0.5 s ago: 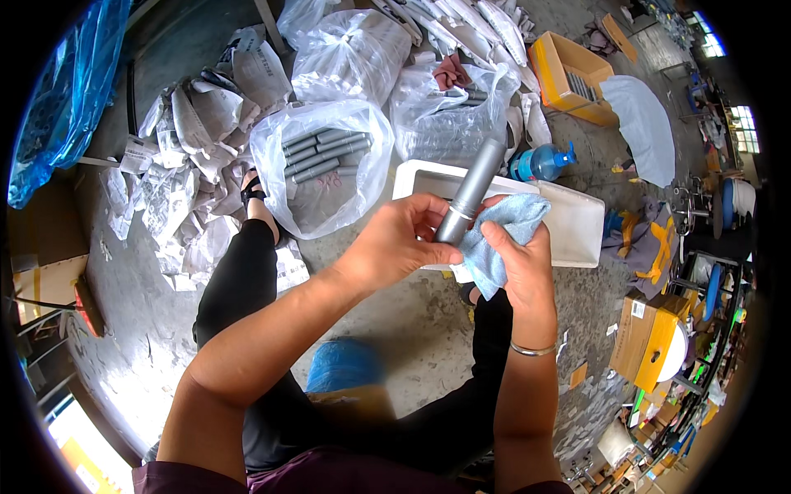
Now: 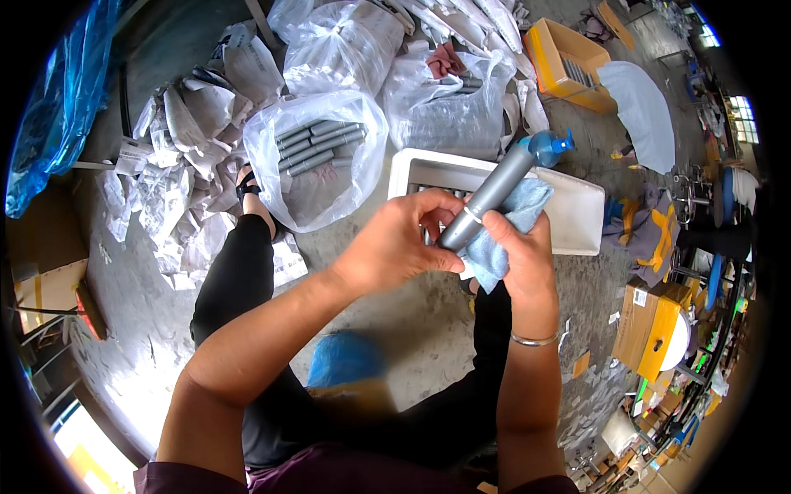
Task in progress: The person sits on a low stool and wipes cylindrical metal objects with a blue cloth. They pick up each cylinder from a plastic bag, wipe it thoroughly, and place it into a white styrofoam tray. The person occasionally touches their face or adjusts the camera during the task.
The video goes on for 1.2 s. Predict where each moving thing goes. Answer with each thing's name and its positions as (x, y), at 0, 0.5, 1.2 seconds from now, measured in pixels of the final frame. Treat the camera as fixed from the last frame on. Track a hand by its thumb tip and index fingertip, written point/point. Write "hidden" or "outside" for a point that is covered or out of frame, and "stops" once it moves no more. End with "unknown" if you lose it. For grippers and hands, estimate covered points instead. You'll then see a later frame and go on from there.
gray metal cylinder: (486, 199) (512, 223) (491, 224)
light blue cloth: (504, 232) (521, 240) (497, 235)
left hand: (464, 271)/(465, 214) (440, 219)/(437, 193) (435, 217)/(435, 195)
right hand: (488, 214)/(490, 190) (510, 223)/(534, 192) (491, 228)/(501, 208)

